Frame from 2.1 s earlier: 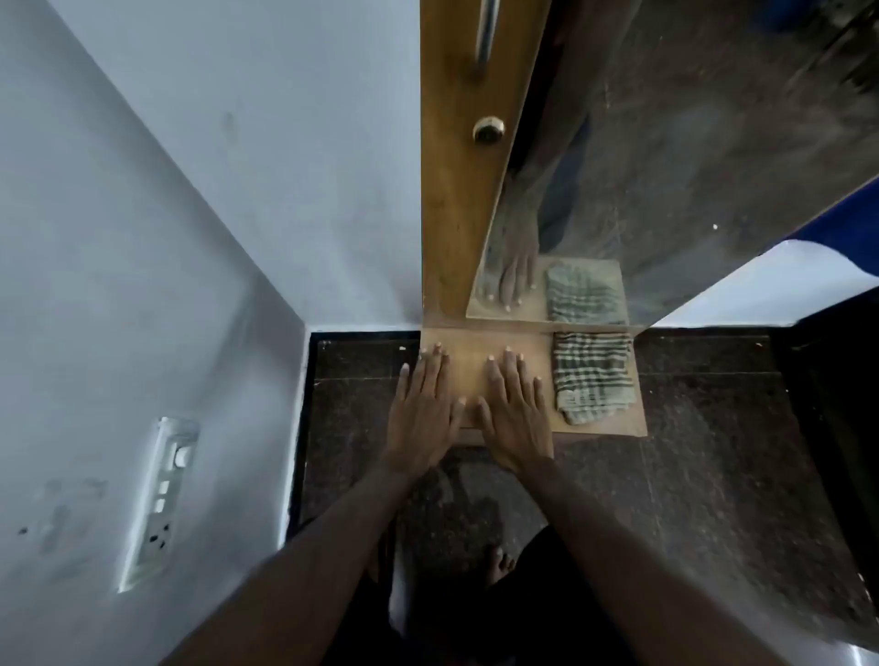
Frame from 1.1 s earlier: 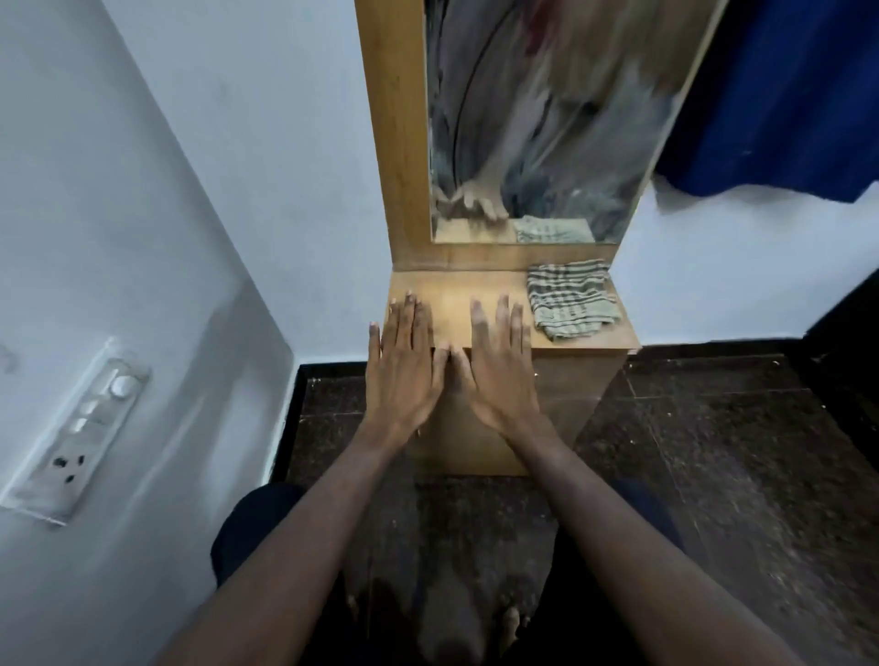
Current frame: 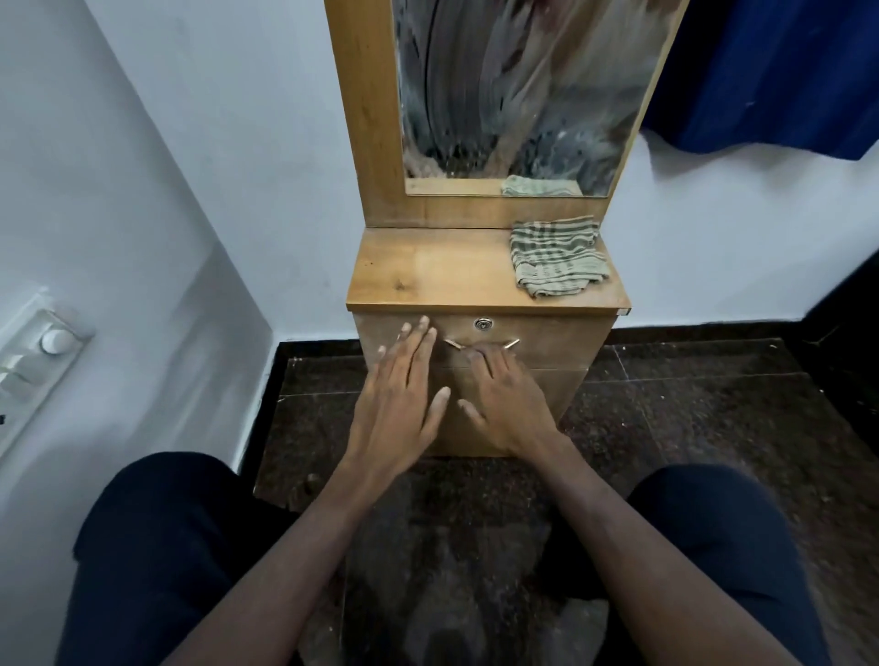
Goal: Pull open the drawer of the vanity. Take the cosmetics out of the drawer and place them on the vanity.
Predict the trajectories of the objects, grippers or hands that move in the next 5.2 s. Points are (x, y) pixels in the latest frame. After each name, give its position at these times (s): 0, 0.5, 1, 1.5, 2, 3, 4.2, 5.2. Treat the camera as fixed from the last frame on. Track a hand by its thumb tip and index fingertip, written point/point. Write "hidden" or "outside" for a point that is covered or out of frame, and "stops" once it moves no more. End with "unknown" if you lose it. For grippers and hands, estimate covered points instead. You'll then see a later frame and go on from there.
wooden drawer with metal handle: (483, 342) (484, 374) (490, 397) (494, 421) (495, 439) stops
clear plastic case of false nails: hidden hidden (449, 364) (449, 364) (466, 420) (445, 329) (389, 206) (396, 208)
left hand: (441, 389)/(422, 334) (421, 374)/(399, 320) (434, 363)/(419, 383) (438, 372)/(431, 363) (444, 397)/(436, 389) (415, 326)/(404, 294) (356, 231)/(348, 199) (463, 400)/(464, 334)
right hand: (462, 403)/(471, 358) (462, 408)/(476, 406) (499, 341)/(505, 354) (484, 392)/(494, 346) (493, 435)/(497, 386) (486, 371)/(490, 355) (430, 232)/(443, 209) (494, 359)/(493, 341)

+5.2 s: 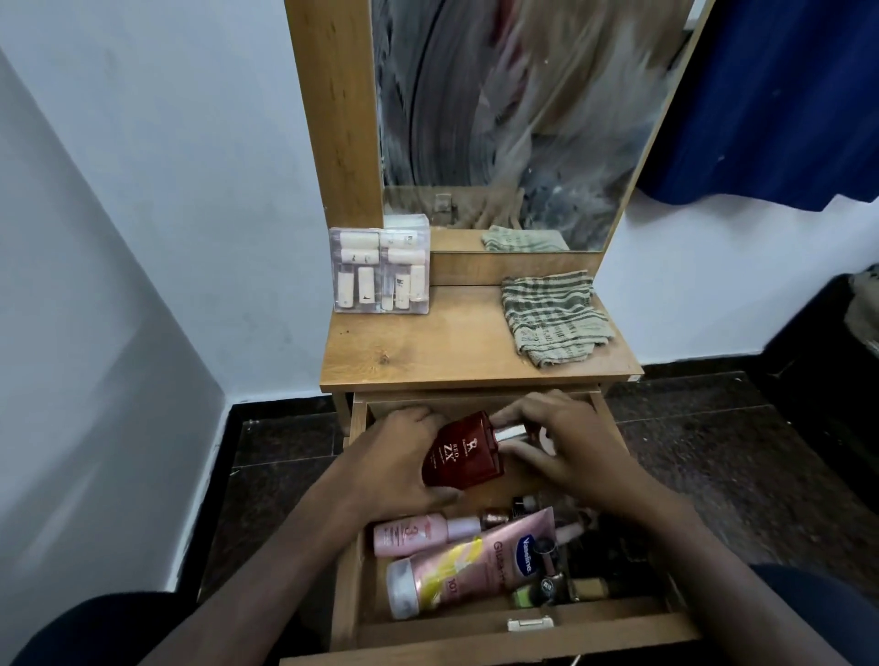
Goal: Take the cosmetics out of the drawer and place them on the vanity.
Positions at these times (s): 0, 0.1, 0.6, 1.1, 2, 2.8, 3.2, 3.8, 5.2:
dark red perfume bottle: (467, 452) (473, 444) (460, 375) (448, 284) (442, 273) stops
pink Vaseline lotion tube: (474, 566) (474, 566) (474, 566) (474, 566) (461, 573) (492, 412) (483, 341) (496, 256) (479, 242)
lime green roll-on bottle: (414, 480) (414, 480) (414, 480) (414, 480) (414, 480) (414, 480) (414, 480) (414, 480) (428, 463)
pink bottle with pale lilac cap: (423, 531) (423, 531) (423, 531) (423, 531) (423, 531) (423, 531) (423, 531) (423, 531) (447, 520)
left hand: (464, 493)/(459, 410) (476, 490)/(470, 407) (470, 428)/(452, 348) (435, 431)/(438, 417) (453, 536)/(455, 512) (462, 510)/(463, 404) (465, 411)/(434, 353) (427, 384)/(403, 334) (437, 494)/(441, 402)
right hand: (499, 444)/(496, 421) (504, 424)/(503, 392) (456, 415)/(471, 340) (438, 306)/(463, 250) (484, 541)/(491, 515) (506, 376)/(522, 382) (479, 364)/(500, 334) (460, 295)/(502, 267) (474, 508)/(470, 485)

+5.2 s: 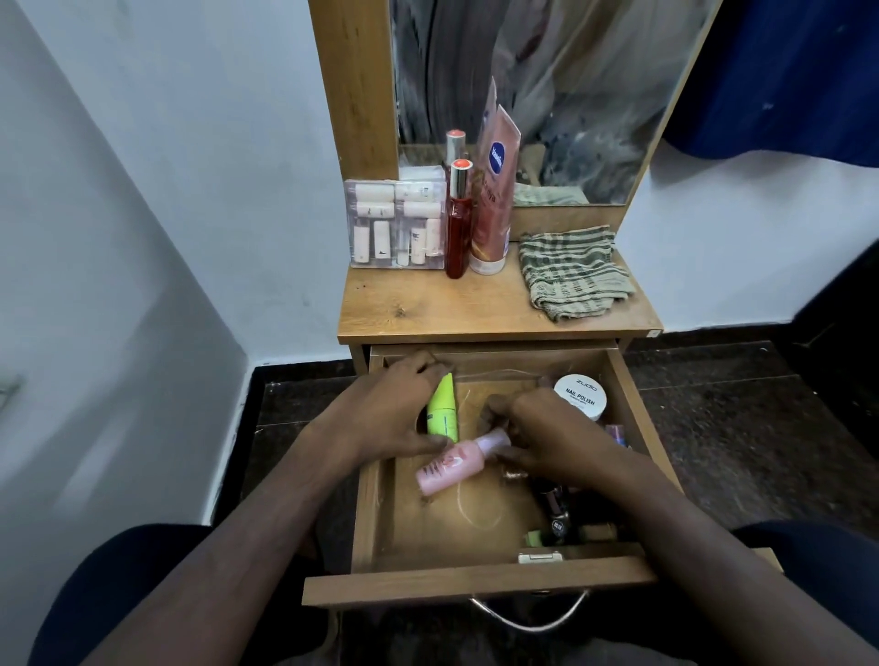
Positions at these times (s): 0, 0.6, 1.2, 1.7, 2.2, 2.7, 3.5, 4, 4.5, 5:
lime green roll-on bottle: (442, 409) (450, 400) (361, 264) (349, 243) (354, 244) (361, 247) stops
pink bottle with pale lilac cap: (460, 463) (485, 417) (414, 249) (380, 232) stops
round white nail polish remover jar: (580, 397) (580, 397) (580, 397) (580, 397) (580, 397) (580, 398) (561, 393) (509, 388) (501, 389) (473, 401)
lip balm tube with blue cap: hidden hidden hidden hidden hidden hidden hidden (545, 428) (545, 428) (517, 413)
left hand: (451, 439)/(455, 352) (463, 421)/(463, 366) (382, 275)/(350, 216) (367, 268)/(347, 231) (374, 276)/(342, 235) (432, 334)/(426, 312) (497, 521)/(533, 462) (479, 475)/(499, 429) (488, 402)/(476, 398) (476, 412)/(464, 382)
right hand: (487, 453)/(484, 432) (498, 406)/(496, 392) (418, 235)/(431, 224) (381, 271)/(399, 254) (384, 283)/(403, 262) (555, 417)/(552, 396) (591, 515)/(538, 436) (596, 495)/(568, 435) (553, 434)/(553, 410) (537, 412)/(499, 395)

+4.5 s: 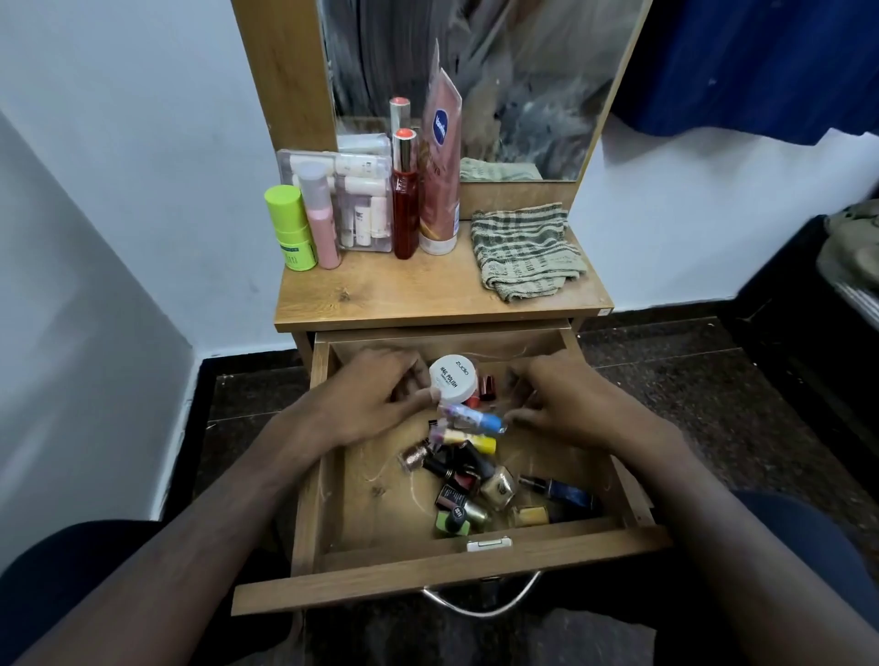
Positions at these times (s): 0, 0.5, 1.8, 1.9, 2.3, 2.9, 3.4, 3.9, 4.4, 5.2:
round white nail polish remover jar: (453, 378) (427, 390) (454, 270) stops
small clear perfume bottle: (470, 422) (470, 422) (470, 422) (470, 422) (471, 424) (463, 368) (433, 364) (430, 366) (438, 370) (448, 361)
lip balm tube with blue cap: (474, 419) (463, 404) (506, 410) (506, 410) (506, 410) (506, 410) (505, 402) (504, 394) (503, 388) hidden
lip balm tube with yellow cap: (467, 441) (467, 441) (467, 441) (467, 441) (467, 441) (467, 441) (467, 441) (479, 428) stops
left hand: (441, 392)/(429, 388) (431, 401)/(419, 371) (427, 368)/(435, 372) (430, 384)/(438, 378) (430, 435)/(441, 421) (445, 360)/(443, 337) (429, 337)/(438, 331) (434, 343)/(430, 338) (445, 350)/(432, 345) (453, 363)/(442, 339)
right hand: (507, 421)/(508, 397) (492, 399)/(453, 383) (485, 290)/(492, 271) (495, 324)/(497, 319) (490, 435)/(480, 405) (472, 398)/(474, 371) (461, 424)/(466, 402) (499, 439)/(493, 421) (492, 402)/(498, 370) (450, 388)/(450, 360)

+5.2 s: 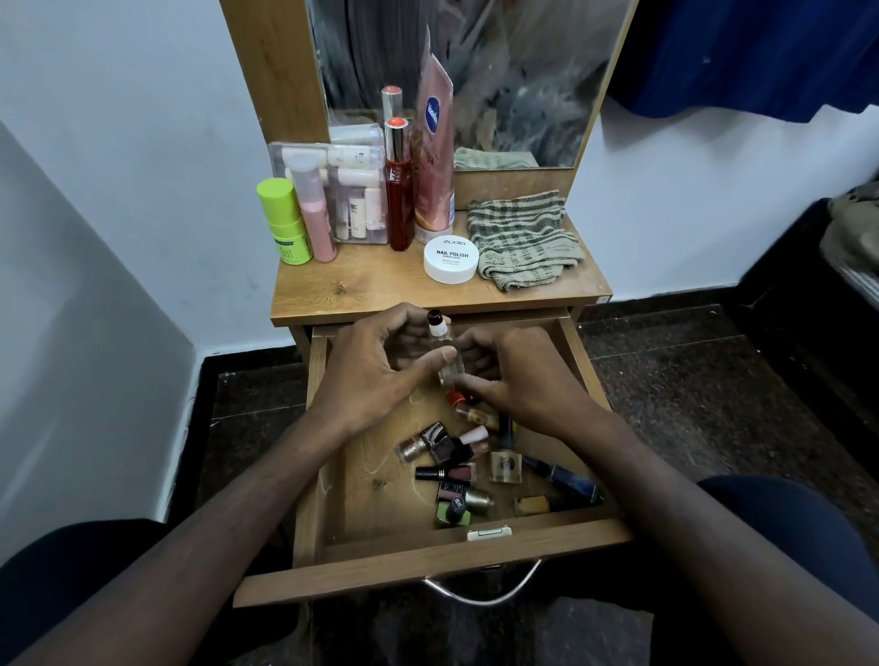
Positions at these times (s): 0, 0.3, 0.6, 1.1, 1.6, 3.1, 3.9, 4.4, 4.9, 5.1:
small clear perfume bottle: (445, 352) (431, 348) (435, 360) (437, 372) (433, 372) (343, 233) stops
metallic rose perfume cap: (473, 383) (473, 380) (474, 377) (448, 319) (435, 345) (337, 194) stops
small pink perfume bottle with rose cap: hidden hidden hidden hidden hidden hidden (492, 378) (456, 328) (389, 251) (358, 235)
left hand: (450, 353)/(439, 329) (439, 348)/(427, 319) (446, 361)/(427, 326) (450, 375)/(431, 348) (446, 369)/(435, 310) (399, 344)/(401, 336) (431, 388)/(437, 375) (448, 371)/(437, 330) (386, 301)/(371, 263) (336, 279)/(324, 259)
right hand: (448, 379)/(448, 351) (467, 400)/(457, 378) (468, 391)/(470, 368) (449, 337)/(453, 304) (442, 345)/(442, 327) (484, 357)/(484, 352) (496, 385)/(469, 351) (450, 360)/(452, 275) (377, 279)/(401, 239) (346, 255)/(372, 218)

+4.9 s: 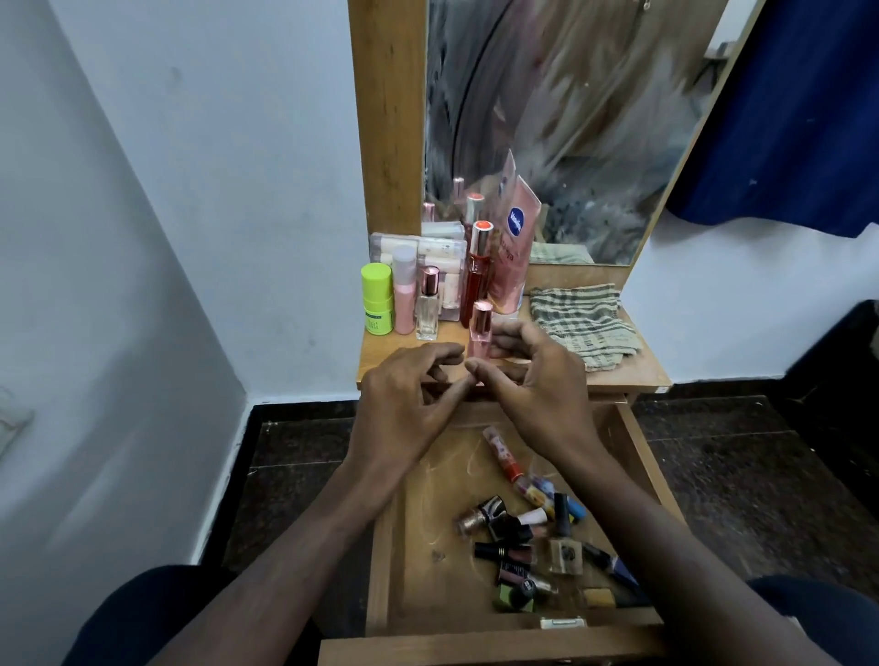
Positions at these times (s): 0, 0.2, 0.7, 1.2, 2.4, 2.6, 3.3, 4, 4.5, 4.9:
small pink perfume bottle with rose cap: (479, 336) (448, 320) (457, 305) stops
square beige nail polish with black cap: (564, 551) (564, 551) (564, 551) (564, 551) (534, 521) (533, 496) (529, 490) (519, 454) (513, 449) (422, 346)
rose glitter nail polish with patterned cap: (481, 515) (481, 515) (481, 515) (481, 515) (462, 478) (467, 472) (474, 452) (499, 417) (485, 429) (466, 444)
left hand: (469, 379)/(458, 344) (425, 356)/(416, 337) (436, 369)/(429, 360) (508, 562)/(544, 495) (456, 489)/(461, 449) (462, 480)/(466, 454) (482, 466)/(482, 444) (479, 431)/(477, 413) (488, 451)/(486, 420) (474, 464)/(472, 442)
right hand: (467, 360)/(488, 326) (436, 336)/(461, 305) (459, 341)/(470, 329) (624, 597)/(570, 497) (521, 492)/(529, 467) (525, 471)/(531, 450) (522, 450)/(526, 452) (530, 397)/(523, 421) (515, 405)/(523, 416) (416, 299)/(422, 295)

